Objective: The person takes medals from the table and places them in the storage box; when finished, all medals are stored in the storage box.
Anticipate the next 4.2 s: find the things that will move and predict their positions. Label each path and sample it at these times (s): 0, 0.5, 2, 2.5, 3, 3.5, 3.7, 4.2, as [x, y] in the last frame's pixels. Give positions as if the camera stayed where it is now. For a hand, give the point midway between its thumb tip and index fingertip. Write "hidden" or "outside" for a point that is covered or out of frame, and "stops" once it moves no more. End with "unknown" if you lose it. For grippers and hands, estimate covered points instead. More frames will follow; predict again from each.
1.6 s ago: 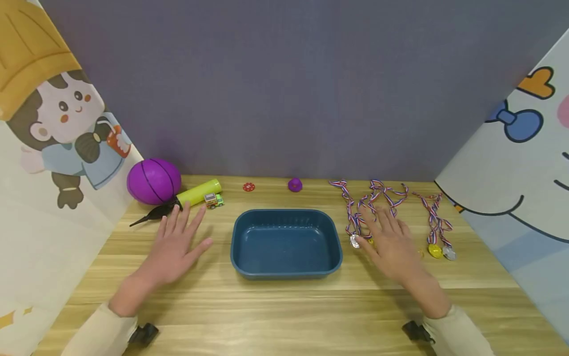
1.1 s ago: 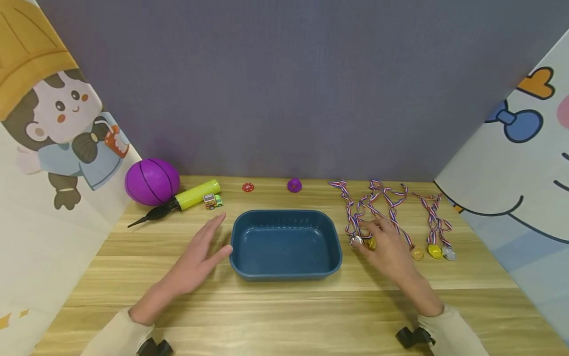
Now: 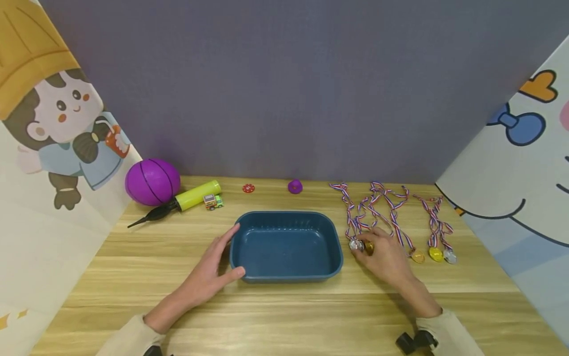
silver medal with striped ribbon: [356, 244] [360, 228] [377, 184] [387, 176] [387, 174] [358, 184] [335, 190] [297, 212]
right hand: [359, 246] [365, 229] [384, 184] [396, 177] [396, 174] [366, 184] [341, 191] [298, 213]

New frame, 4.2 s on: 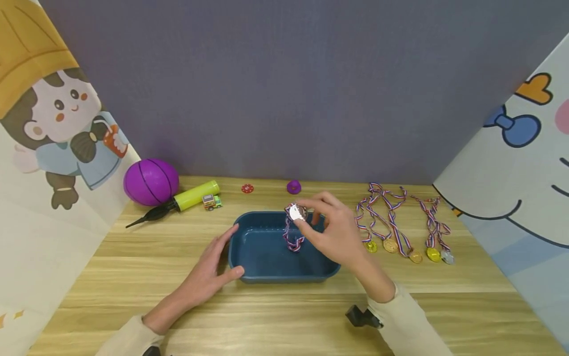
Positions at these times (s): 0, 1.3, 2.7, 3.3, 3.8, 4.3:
silver medal with striped ribbon: [296, 213] [254, 254] [253, 263] stops
right hand: [298, 213] [253, 256] [267, 255] [290, 241] [321, 242] [349, 247]

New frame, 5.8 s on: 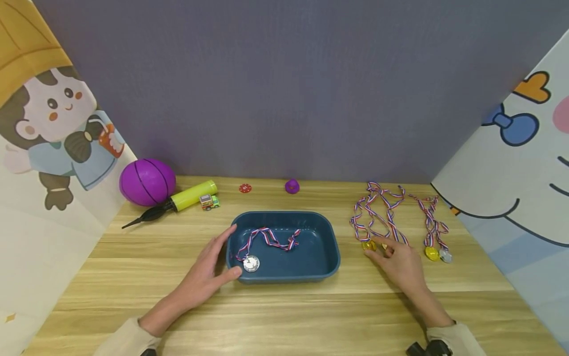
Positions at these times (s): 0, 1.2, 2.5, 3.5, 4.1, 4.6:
gold medal with striped ribbon: [369, 245] [366, 246] [359, 218] [368, 197] [370, 195] [353, 208]
right hand: [372, 246] [370, 247] [365, 220] [374, 200] [378, 198] [359, 212]

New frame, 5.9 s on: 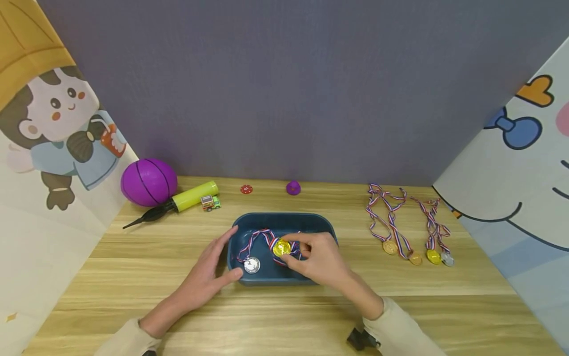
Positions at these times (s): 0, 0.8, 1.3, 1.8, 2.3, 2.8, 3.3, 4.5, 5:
gold medal with striped ribbon: [282, 248] [270, 257] [270, 261] [271, 267] stops
right hand: [283, 252] [271, 259] [269, 265] [271, 260] [275, 259] [281, 253] [300, 247] [349, 243] [373, 244]

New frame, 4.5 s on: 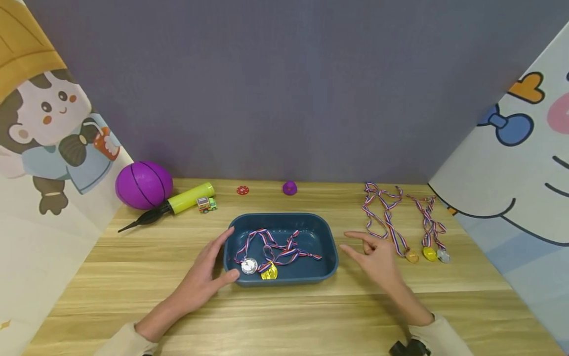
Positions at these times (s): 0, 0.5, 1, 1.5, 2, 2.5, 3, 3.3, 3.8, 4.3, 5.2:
bronze medal with striped ribbon: [386, 245] [386, 245] [386, 245] [387, 246] [386, 246] [385, 246] [383, 240] [382, 236] [377, 224] [371, 215] [389, 199]
right hand: [346, 242] [369, 242] [386, 243] [391, 245] [389, 249] [388, 248] [386, 243] [386, 240] [381, 225] [374, 215] [393, 200]

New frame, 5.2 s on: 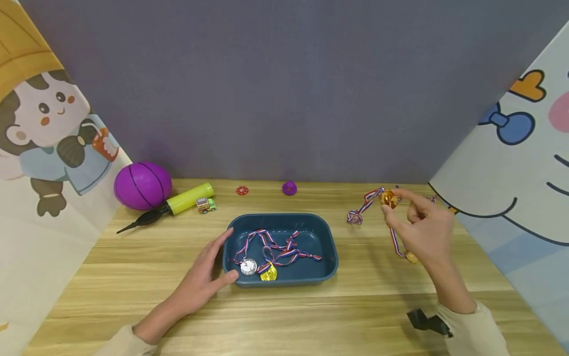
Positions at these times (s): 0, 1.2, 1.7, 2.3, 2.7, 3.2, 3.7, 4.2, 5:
bronze medal with striped ribbon: [389, 199] [408, 182] [404, 165] [362, 166] [330, 203] [308, 234] [290, 253] [286, 260] [285, 269]
right hand: [393, 200] [414, 185] [409, 167] [367, 168] [331, 205] [308, 236] [290, 257] [284, 265] [286, 262]

